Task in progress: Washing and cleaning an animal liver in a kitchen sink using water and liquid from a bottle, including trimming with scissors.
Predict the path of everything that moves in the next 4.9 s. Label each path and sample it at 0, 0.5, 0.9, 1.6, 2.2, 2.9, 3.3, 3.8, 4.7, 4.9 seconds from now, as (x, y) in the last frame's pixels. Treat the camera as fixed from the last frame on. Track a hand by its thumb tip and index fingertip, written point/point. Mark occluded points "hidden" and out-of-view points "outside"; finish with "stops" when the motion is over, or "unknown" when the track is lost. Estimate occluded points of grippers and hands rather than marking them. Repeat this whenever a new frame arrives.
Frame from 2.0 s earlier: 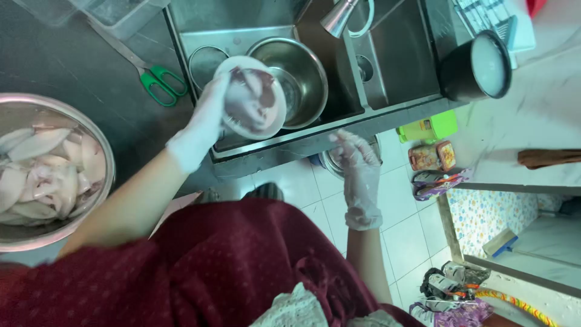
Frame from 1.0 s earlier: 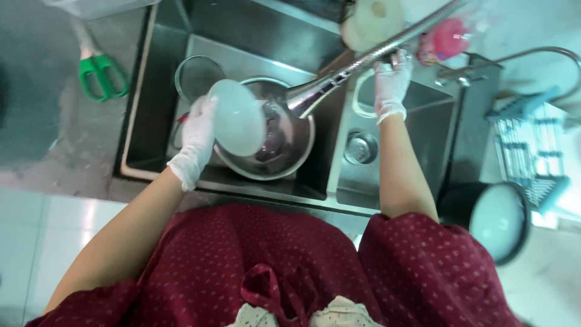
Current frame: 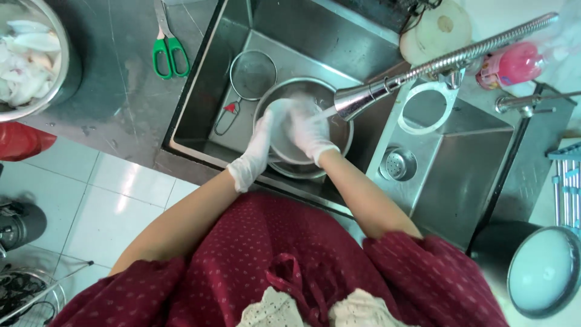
white ceramic bowl: (289, 130) (288, 122) (281, 125) (286, 113) (285, 137) (317, 127) (291, 109) (155, 118) (102, 111) (102, 111)
green-handled scissors: (166, 38) (166, 38) (166, 38) (166, 38) (166, 38) (166, 38) (166, 38) (166, 38) (280, 130) (308, 147)
left hand: (265, 110)/(272, 112) (264, 105)/(273, 103) (257, 125)/(264, 123) (273, 113)/(258, 96) (277, 113)/(265, 120) (293, 129)/(297, 122) (242, 118)/(252, 82) (143, 142)/(150, 139) (230, 127)/(223, 102) (306, 117)/(313, 121)
right hand: (295, 129)/(296, 125) (279, 143)/(281, 138) (306, 134)/(304, 127) (296, 140)/(289, 137) (277, 153)/(277, 138) (330, 134)/(331, 126) (307, 130)/(302, 127) (279, 106)/(278, 101) (274, 142)/(275, 132) (314, 143)/(313, 138)

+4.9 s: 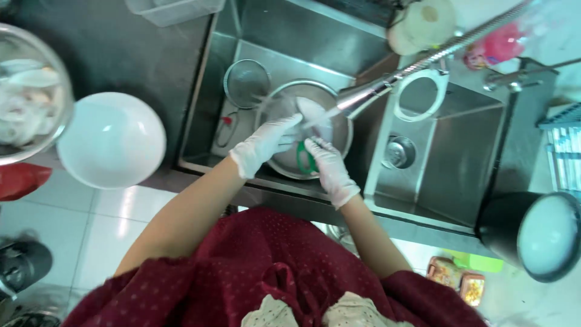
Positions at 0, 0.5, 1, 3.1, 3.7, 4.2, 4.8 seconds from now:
green-handled scissors: (303, 147) (299, 143) (306, 148) (175, 145) hidden hidden hidden
left hand: (297, 117)/(304, 121) (308, 125)/(315, 126) (317, 125)/(319, 123) (191, 123)/(205, 130) (39, 47)/(73, 39) (2, 38)/(29, 19) (141, 113)/(163, 103)

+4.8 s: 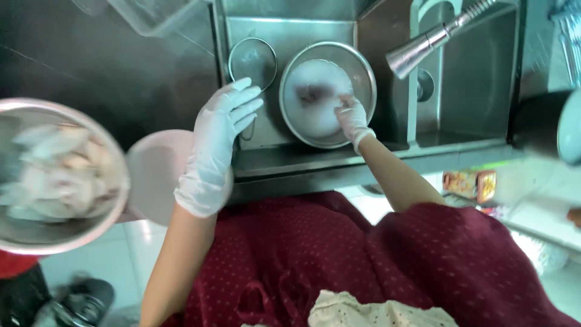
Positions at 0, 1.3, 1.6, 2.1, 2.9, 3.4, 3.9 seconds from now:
raw liver: (315, 94) (297, 126) (307, 122) (304, 146) (297, 142) (308, 135) (301, 139)
left hand: (232, 90)/(246, 79) (295, 136)/(297, 145) (309, 125)/(298, 131) (295, 132)/(292, 138) (279, 132)/(282, 136) (275, 152)/(271, 142) (281, 155)/(274, 143)
right hand: (335, 103)/(335, 98) (299, 126)/(293, 121) (306, 140)/(304, 138) (326, 121)/(325, 118) (297, 148)/(294, 120) (310, 121)/(311, 121) (294, 128)/(295, 119)

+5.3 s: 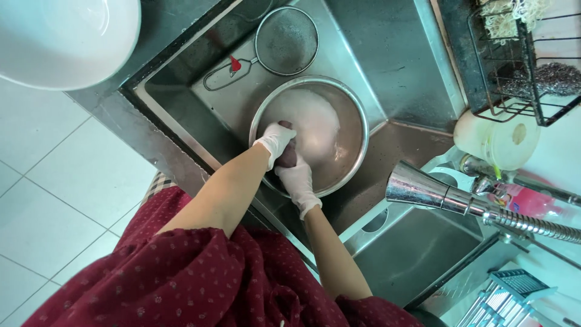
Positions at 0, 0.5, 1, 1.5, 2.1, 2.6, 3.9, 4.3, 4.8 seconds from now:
raw liver: (286, 147) (292, 145) (291, 133) (319, 137) (304, 141) (277, 148) (278, 148) (297, 159) (327, 170)
steel mixing bowl: (309, 136) (309, 136) (309, 136) (309, 136) (317, 137) (329, 165) (352, 152) (316, 142) (325, 164)
left hand: (295, 133)/(291, 131) (283, 109)/(286, 120) (267, 142)/(271, 133) (328, 126)/(331, 127) (318, 145)/(335, 131) (291, 173)/(312, 133) (291, 169)/(293, 142) (292, 155)/(293, 145) (278, 137)/(282, 131)
right hand: (277, 166)/(284, 153) (304, 151)/(305, 147) (296, 136)/(303, 120) (316, 164)/(330, 144) (324, 187)/(320, 191) (351, 203)/(357, 201) (383, 171)/(388, 171) (340, 174)/(346, 169) (449, 183)/(448, 179)

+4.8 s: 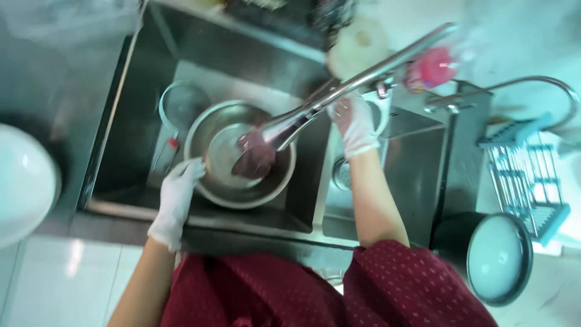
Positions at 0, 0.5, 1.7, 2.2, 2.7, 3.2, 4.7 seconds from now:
round cream plastic lid: (360, 47) (339, 53) hidden hidden hidden hidden hidden
left hand: (197, 164)/(201, 159) (185, 164)/(191, 159) (172, 166)/(179, 161) (169, 166)/(177, 159) (170, 165)/(177, 159) (167, 166)/(175, 159) (171, 152)/(180, 146)
right hand: (347, 90)/(344, 89) (350, 50)/(336, 64) (305, 66)/(309, 72) (328, 69)/(335, 73) (326, 49)/(331, 44) (347, 68)/(344, 67) (326, 37)/(337, 35)

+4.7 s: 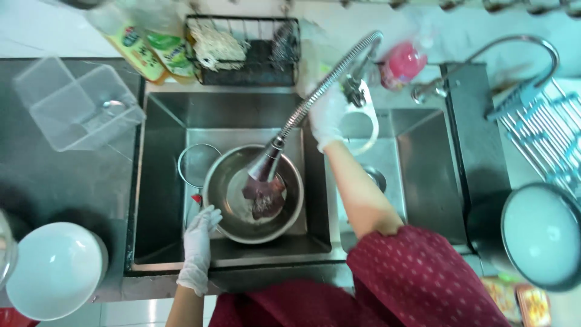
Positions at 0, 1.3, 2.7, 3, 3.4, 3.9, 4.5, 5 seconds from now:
yellow-labelled bottle with orange cap: (133, 45) (133, 45) (266, 283) (283, 292) (287, 244) (310, 241) (300, 261) (222, 274)
left hand: (204, 215)/(211, 207) (142, 73)/(97, 47) (246, 265)/(239, 242) (247, 244)/(249, 235) (178, 234)/(184, 224) (174, 242)/(172, 230) (179, 247)/(182, 233) (201, 258)/(206, 228)
right hand: (310, 87)/(320, 82) (321, 142)/(318, 148) (288, 280)/(283, 234) (300, 295)/(285, 244) (304, 255)/(301, 210) (337, 247)/(323, 205) (312, 270)/(306, 224) (237, 281)/(233, 229)

